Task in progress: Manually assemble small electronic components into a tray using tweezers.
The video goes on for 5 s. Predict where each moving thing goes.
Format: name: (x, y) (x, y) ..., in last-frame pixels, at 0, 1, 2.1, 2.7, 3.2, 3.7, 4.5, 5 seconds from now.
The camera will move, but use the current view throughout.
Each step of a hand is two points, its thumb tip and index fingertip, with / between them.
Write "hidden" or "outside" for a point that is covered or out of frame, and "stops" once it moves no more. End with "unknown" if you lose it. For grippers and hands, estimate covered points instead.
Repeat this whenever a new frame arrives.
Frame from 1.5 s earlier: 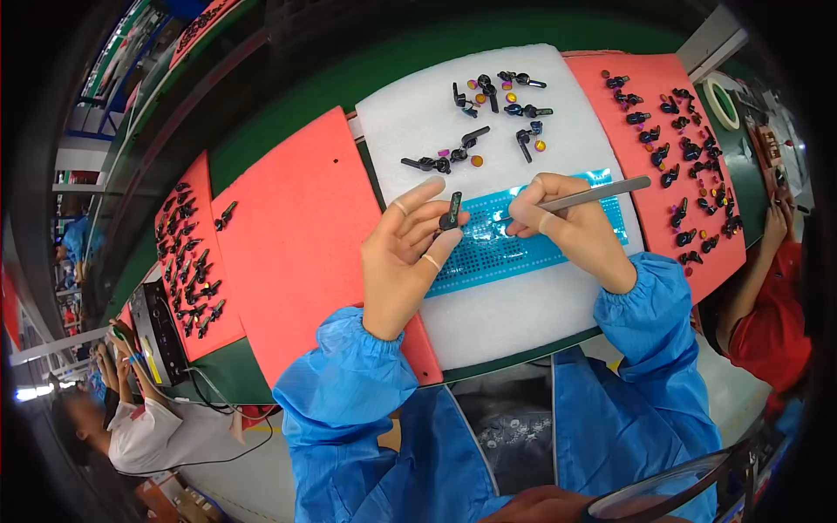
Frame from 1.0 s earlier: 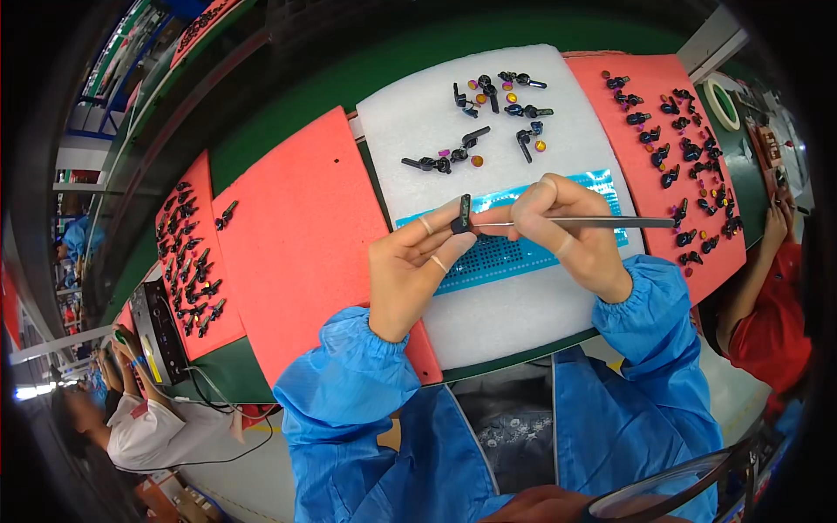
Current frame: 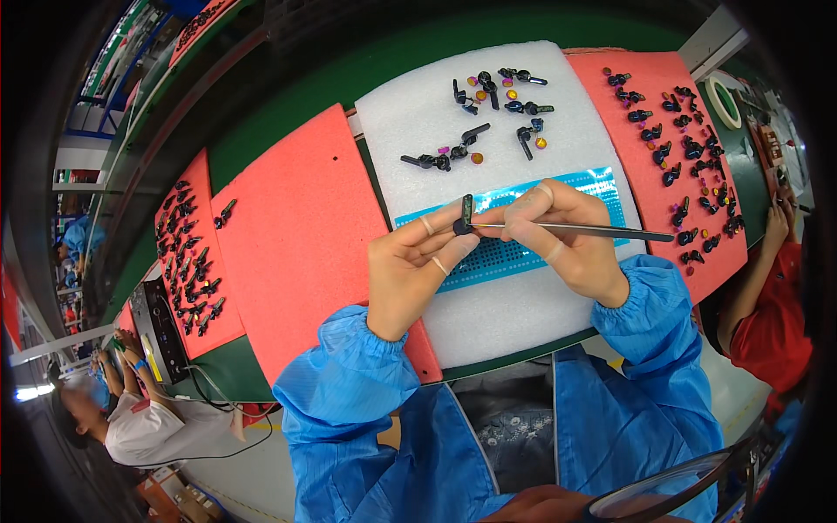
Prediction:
metal tweezers: (573, 230) (581, 194) (573, 189) (572, 189) (570, 187) (570, 188) (595, 195) (591, 216)
black earbud assembly: (461, 215) (454, 207) (445, 205) (229, 230) (236, 231) (233, 238) stops
black earbud assembly: (425, 161) (425, 161) (425, 161) (425, 161) (425, 161) (438, 160) (460, 201) (468, 206)
right hand: (514, 228)/(517, 230) (520, 205)/(525, 212) (515, 211)/(521, 218) (520, 205)/(528, 213) (520, 204)/(523, 211) (515, 207)/(521, 213) (541, 183)/(541, 195) (533, 202)/(543, 210)

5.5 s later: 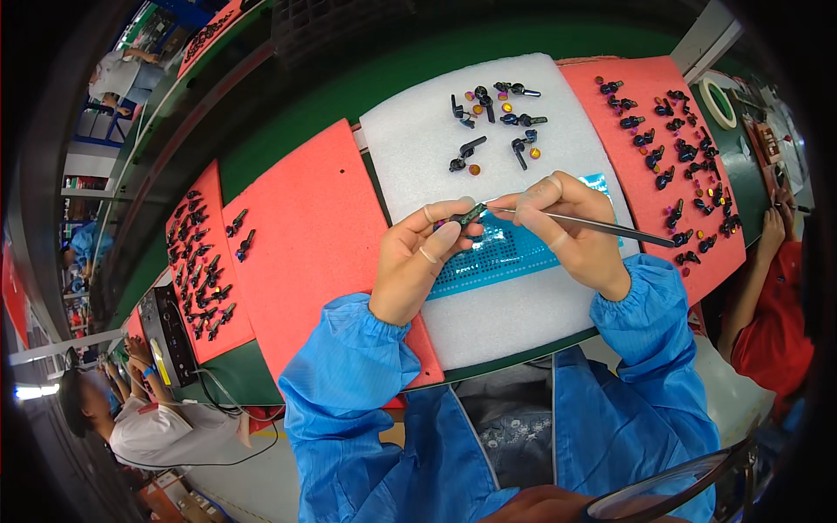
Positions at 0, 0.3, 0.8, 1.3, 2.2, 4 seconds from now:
metal tweezers: (579, 224) (579, 225) (579, 229) (574, 205) (579, 197) (574, 232)
right hand: (523, 213)/(529, 218) (523, 214)/(528, 220) (521, 218)/(526, 220) (520, 215)/(526, 221) (522, 211)/(527, 220) (519, 231)/(524, 231)

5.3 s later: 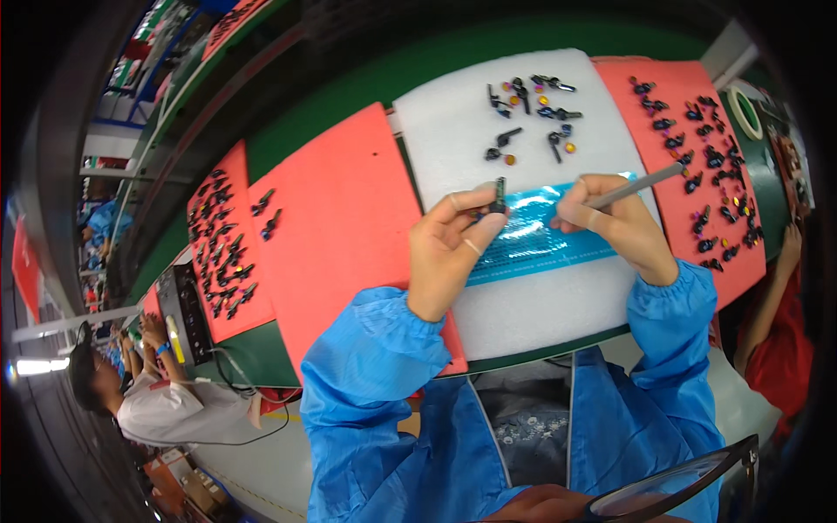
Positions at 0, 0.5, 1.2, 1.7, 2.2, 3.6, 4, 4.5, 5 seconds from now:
black earbud assembly: (497, 203) (285, 242) stops
black earbud assembly: (504, 139) (504, 139) (504, 139) (504, 139) (504, 139) (503, 136) (503, 143) (484, 196) (505, 220)
left hand: (496, 216)/(491, 187) (289, 241)/(289, 229) (261, 245)/(261, 227) outside/(273, 517) outside/(344, 506) (509, 149)/(502, 126) (497, 163)/(499, 138) (492, 205)/(483, 172) (513, 237)/(508, 204)
right hand: (564, 210)/(570, 218) (562, 200)/(568, 208) (563, 198)/(567, 206) (567, 196)/(576, 207) (565, 195)/(575, 205) (563, 196)/(565, 203) (565, 196)/(567, 204) (577, 180)/(578, 194) (576, 199)/(585, 212)

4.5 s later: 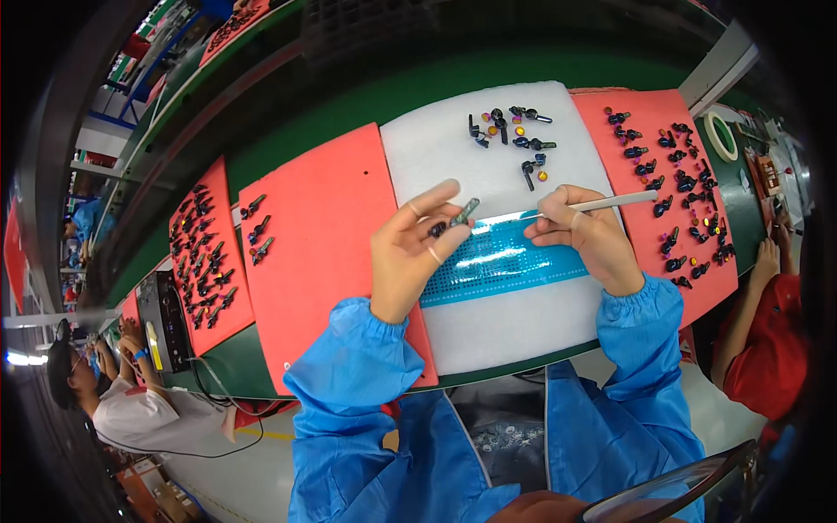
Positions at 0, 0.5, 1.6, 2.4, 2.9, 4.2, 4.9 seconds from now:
metal tweezers: (586, 205) (581, 232) (579, 242) (577, 225) (581, 224) (575, 246) (574, 251)
black earbud assembly: (458, 218) (477, 243) (480, 247) (466, 233) (468, 230) (482, 238) (480, 238)
left hand: (464, 227)/(458, 196) (484, 258)/(480, 227) (486, 263)/(482, 233) (475, 246)/(468, 219) (468, 244)/(471, 214) (484, 254)/(484, 225) (482, 253)/(481, 224)
right hand: (547, 204)/(547, 217) (544, 222)/(553, 234) (532, 235)/(538, 237) (526, 232)/(530, 239) (528, 235)/(532, 241) (526, 242)/(533, 247) (523, 243)/(532, 246)

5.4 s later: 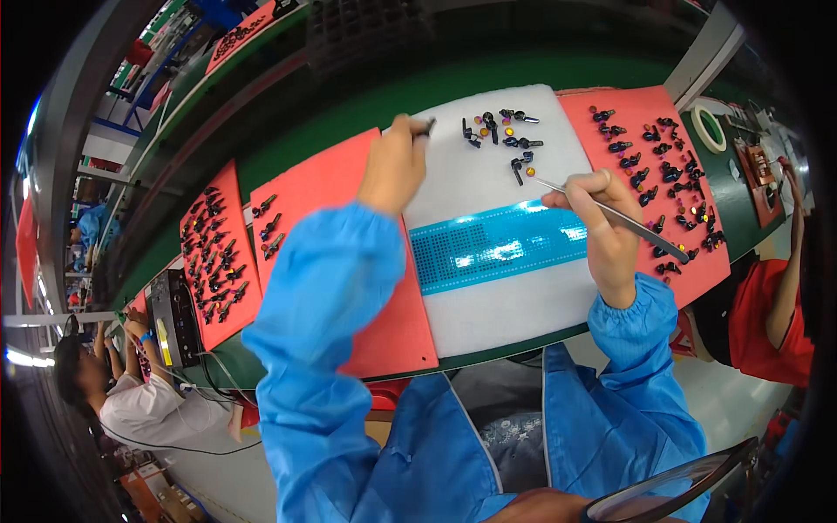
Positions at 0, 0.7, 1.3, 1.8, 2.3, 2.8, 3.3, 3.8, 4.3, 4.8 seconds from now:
metal tweezers: (612, 216) (657, 256) (583, 163) (587, 171) (591, 162) (594, 162) (566, 169) (582, 163) (555, 163) (550, 154)
black earbud assembly: (424, 128) (432, 116) (423, 119) (453, 214) (472, 245) (448, 227) (439, 208) (446, 217) (443, 212) (441, 207)
blue sheet of adhesive dots: (505, 243) (505, 243) (515, 268) (512, 272) (515, 270) (503, 258) (501, 232) (512, 245) (510, 236) (502, 236)
white foam pad: (497, 213) (510, 232) (511, 238) (504, 234) stops
left hand: (424, 139)/(422, 128) (431, 117)/(429, 104) (427, 122)/(424, 108) (449, 218)/(451, 198) (506, 302)/(482, 258) (490, 290)/(452, 241) (481, 272)/(440, 219) (478, 285)/(449, 223) (475, 280)/(445, 220) (472, 241)/(451, 202)
right hand: (573, 194)/(568, 199) (631, 231)/(622, 234) (527, 146)/(516, 147) (545, 152)/(534, 156) (556, 141)/(546, 145) (557, 142)/(547, 146) (520, 169)/(520, 173) (535, 155)/(536, 159) (511, 163)/(514, 164) (509, 151)/(510, 149)

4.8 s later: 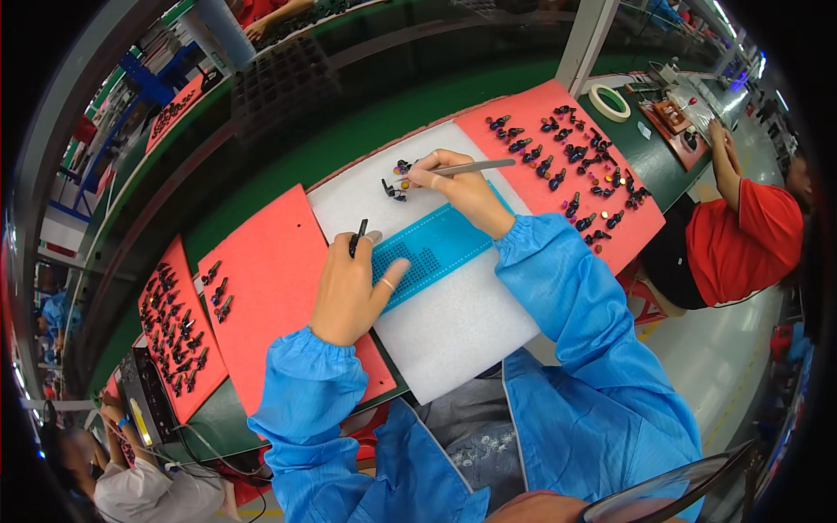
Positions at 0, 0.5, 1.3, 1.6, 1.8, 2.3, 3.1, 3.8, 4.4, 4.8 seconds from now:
metal tweezers: (452, 170) (455, 172) (455, 205) (460, 197) (463, 193) (459, 195) (454, 197) (462, 195) (456, 197) (456, 198)
black earbud assembly: (358, 235) (352, 220) (338, 234) (352, 234) (351, 233) (342, 235) (231, 327) (228, 320) stops
left hand: (398, 265)/(373, 235) (357, 237)/(365, 214) (350, 240)/(346, 215) (363, 246)/(361, 222) (363, 245)/(363, 222) (354, 242)/(355, 221) (232, 331)/(232, 322) (330, 274)/(329, 250) (404, 192)/(397, 179) (392, 200)/(378, 188)
right hand: (415, 176)/(416, 175) (411, 180)/(412, 185) (417, 228)/(422, 230) (421, 215)/(425, 216) (424, 209)/(429, 207) (417, 214)/(422, 212) (418, 213)/(422, 212) (422, 215)/(427, 215) (424, 228)/(431, 228) (423, 228)/(430, 228)

